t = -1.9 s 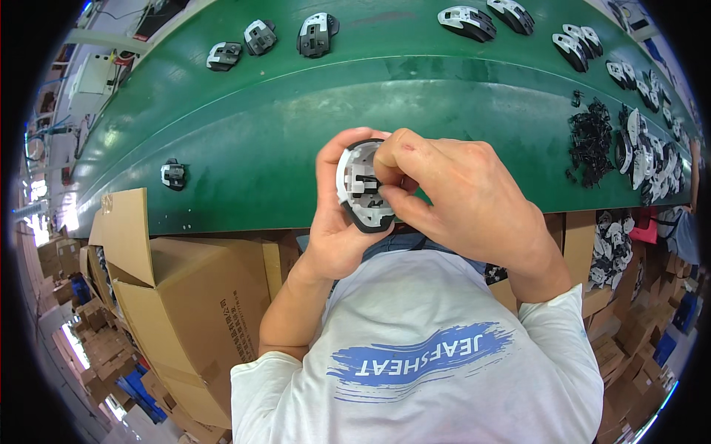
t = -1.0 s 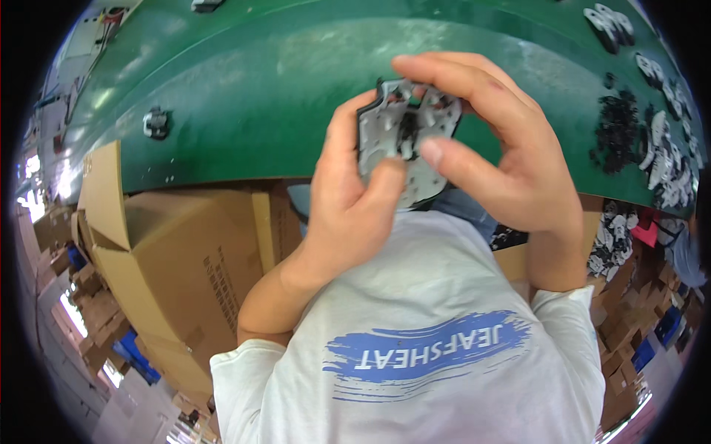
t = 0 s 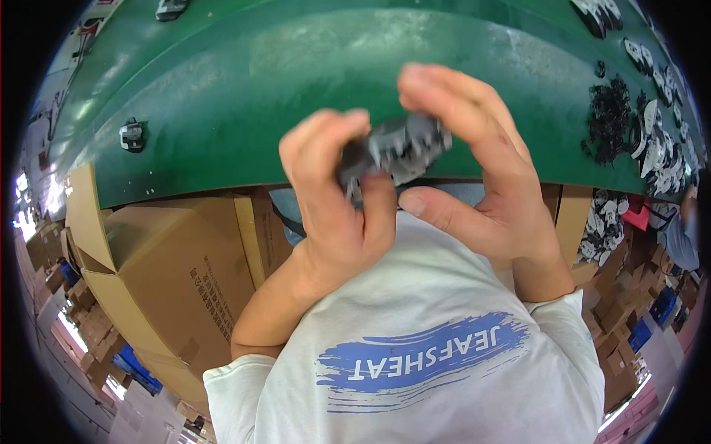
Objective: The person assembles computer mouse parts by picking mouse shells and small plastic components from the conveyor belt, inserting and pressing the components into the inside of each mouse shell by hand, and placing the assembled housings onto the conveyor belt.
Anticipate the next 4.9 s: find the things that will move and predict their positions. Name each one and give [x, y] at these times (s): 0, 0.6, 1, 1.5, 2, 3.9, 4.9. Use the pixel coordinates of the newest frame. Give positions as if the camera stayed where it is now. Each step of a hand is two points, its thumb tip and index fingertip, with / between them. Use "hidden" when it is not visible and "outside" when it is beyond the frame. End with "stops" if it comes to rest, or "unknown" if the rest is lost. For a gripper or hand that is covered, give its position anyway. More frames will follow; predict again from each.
white and black mouse shell: [393, 155] [422, 246] [247, 236] [127, 331] [134, 273] hidden hidden
white and black mouse shell: outside outside outside outside outside [190, 84] [183, 97]
left hand: [361, 167]/[351, 118] [433, 242]/[406, 234] [198, 270]/[204, 211] [119, 327]/[123, 320] [136, 279]/[140, 275] [105, 297]/[100, 301] [235, 251]/[215, 249]
right hand: [416, 180]/[412, 85] [420, 218]/[431, 207] [396, 172]/[382, 84] [551, 84]/[557, 66] outside [213, 96]/[175, 75] [285, 130]/[256, 105]

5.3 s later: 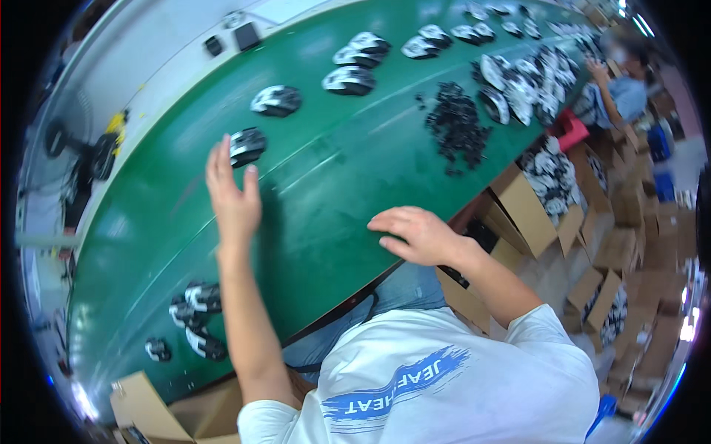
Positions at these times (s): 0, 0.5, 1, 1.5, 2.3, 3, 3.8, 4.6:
white and black mouse shell: [246, 147] [261, 193] [293, 246] [296, 252] [308, 249] [318, 259] [350, 298] [316, 263]
small black plastic insert: hidden hidden [354, 212] [310, 243] [314, 248] [323, 257] hidden [322, 258]
left hand: [248, 171]/[228, 143] [246, 194]/[246, 182] [269, 244]/[300, 223] [272, 246]/[306, 225] [287, 242]/[321, 226] [292, 251]/[327, 232] [364, 301]/[327, 298] [324, 274]/[301, 251]
right hand: [388, 241]/[376, 226] [445, 182]/[453, 172] [369, 210]/[366, 203] [322, 239]/[315, 232] [322, 241]/[323, 239] [323, 241]/[321, 211] [355, 288]/[344, 271] [327, 251]/[324, 225]

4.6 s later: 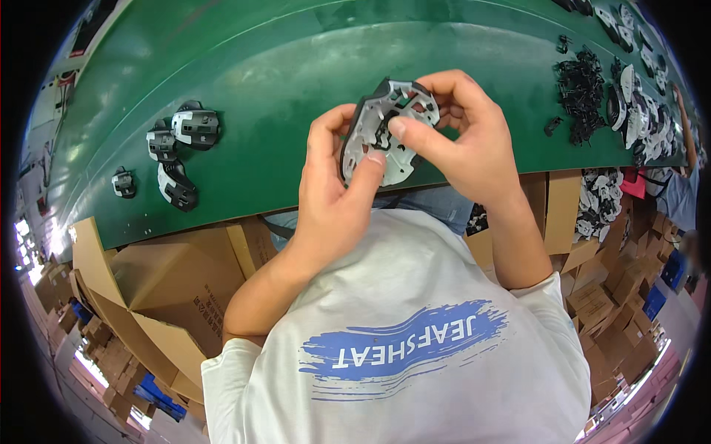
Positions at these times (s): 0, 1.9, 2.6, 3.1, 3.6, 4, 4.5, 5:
white and black mouse shell: [387, 133] [127, 408] hidden hidden hidden hidden hidden hidden
white and black mouse shell: outside outside outside outside [352, 19] [388, 81] [400, 127] [393, 138]
small black plastic insert: hidden [537, 101] [469, 113] [440, 164] [416, 70] [388, 69] [392, 123] hidden
left hand: [376, 154]/[357, 107] [134, 406]/[120, 396] [51, 282]/[44, 269] outside [258, 5]/outside [319, 61]/[405, 42] [332, 92]/[404, 84] [382, 171]/[373, 101]
right hand: [400, 125]/[410, 89] [538, 105]/[541, 102] [472, 113]/[473, 107] [444, 161]/[447, 157] [434, 70]/[448, 58] [409, 78]/[419, 68] [404, 107]/[417, 45] [404, 141]/[411, 83]

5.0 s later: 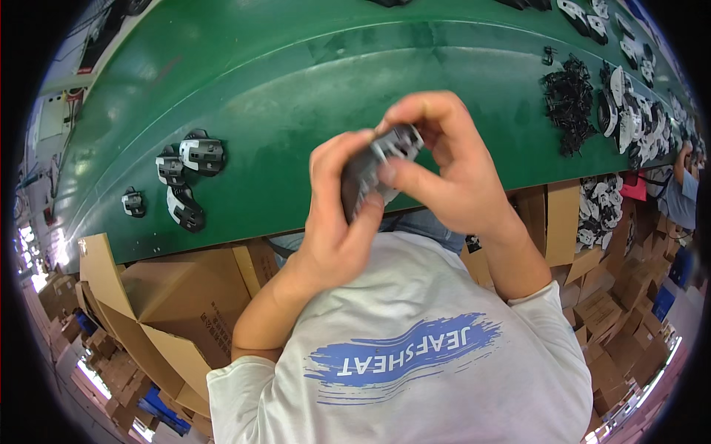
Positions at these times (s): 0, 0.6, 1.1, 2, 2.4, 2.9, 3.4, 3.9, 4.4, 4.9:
white and black mouse shell: [378, 169] [401, 170] [378, 163] [352, 187] [340, 186] [127, 397] hidden hidden hidden hidden
small black plastic insert: hidden hidden [377, 160] [359, 187] [334, 188] hidden hidden hidden hidden hidden
white and black mouse shell: outside outside outside outside outside outside outside outside [329, 2] [354, 108]
small black plastic insert: hidden hidden hidden hidden hidden [453, 88] [457, 102] [459, 117] [466, 126] [407, 135]
left hand: [369, 199]/[356, 137] [381, 195]/[369, 150] [365, 176]/[353, 139] [343, 201]/[340, 158] [268, 181]/[325, 144] [126, 421]/[112, 398] [150, 326]/[156, 322] [80, 140]/[77, 108] outside [307, 108]/[362, 55]
right hand: [384, 172]/[389, 118] [408, 168]/[419, 135] [389, 181]/[395, 102] [436, 192]/[437, 116] [556, 142]/[568, 133] [472, 94]/[469, 86] [470, 109]/[469, 100] [468, 120]/[465, 112] [472, 138]/[469, 129] [425, 143]/[425, 126]

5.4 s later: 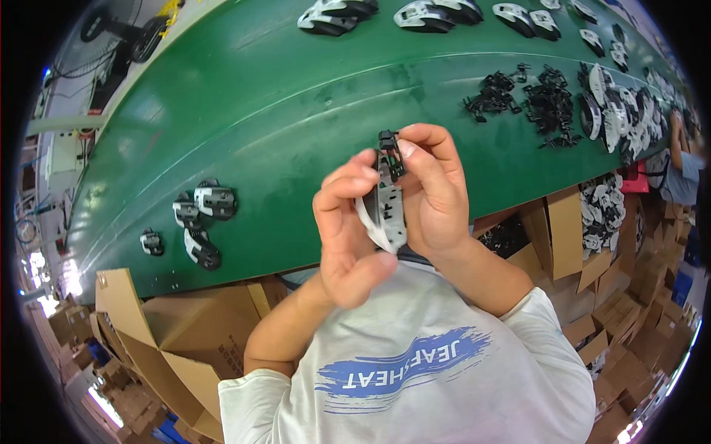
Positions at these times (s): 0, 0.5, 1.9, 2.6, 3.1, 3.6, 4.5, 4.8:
white and black mouse shell: [380, 202] [336, 193] [365, 204] [374, 184] [345, 215] [137, 418] hidden hidden
small black plastic insert: [390, 153] [357, 194] [364, 203] [368, 185] [352, 211] hidden hidden hidden
small black plastic insert: hidden hidden hidden hidden hidden hidden [488, 134] [467, 155]
left hand: [379, 249]/[343, 176] [281, 187]/[333, 145] [306, 187]/[359, 158] [361, 204]/[345, 167] [345, 225]/[331, 188] [136, 424]/[127, 416] [82, 279]/[73, 267] [254, 41]/[250, 17]
right hand: [407, 151]/[406, 133] [380, 200]/[378, 193] [389, 204]/[383, 156] [384, 197]/[382, 147] [373, 217]/[372, 149] [485, 127]/[490, 121] [489, 143]/[488, 131] [473, 156]/[476, 151]

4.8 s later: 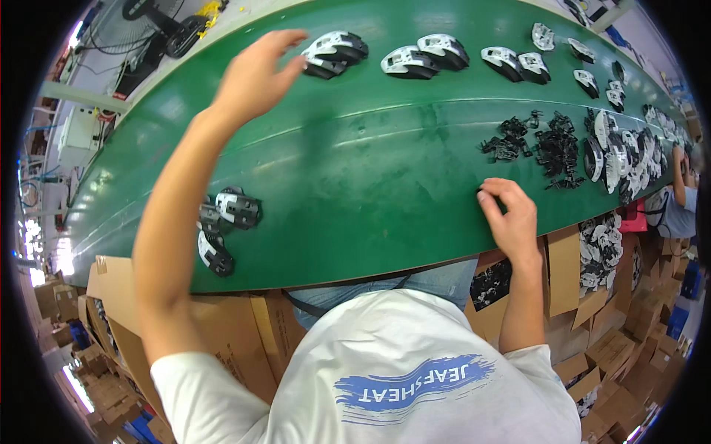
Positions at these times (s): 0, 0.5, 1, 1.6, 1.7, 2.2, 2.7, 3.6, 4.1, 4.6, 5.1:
white and black mouse shell: [338, 47] [338, 41] [388, 187] [387, 204] [384, 210] [397, 222] [385, 208] [371, 235] [127, 405] hidden hidden
small black plastic insert: [481, 191] [458, 212] [389, 181] [383, 200] [380, 203] [391, 215] [386, 204] [375, 229] hidden hidden hidden
small black plastic insert: hidden hidden hidden hidden hidden hidden hidden hidden [482, 147] [473, 165] [470, 185]
left hand: [298, 62]/[297, 37] [309, 18]/[341, 21] [336, 166]/[388, 139] [349, 186]/[393, 165] [338, 189]/[390, 169] [354, 197]/[396, 177] [376, 222]/[371, 179] [364, 246]/[357, 204] [119, 408]/[115, 380] [163, 370]/[166, 367] [105, 186]/[102, 163]
right hand: [487, 192]/[489, 188] [464, 216]/[466, 210] [400, 186]/[409, 183] [401, 207]/[404, 197] [405, 208]/[407, 194] [406, 209]/[416, 166] [400, 225]/[410, 168] [384, 255]/[390, 182] [481, 153]/[490, 140] [477, 170]/[480, 161] [475, 191]/[478, 187]

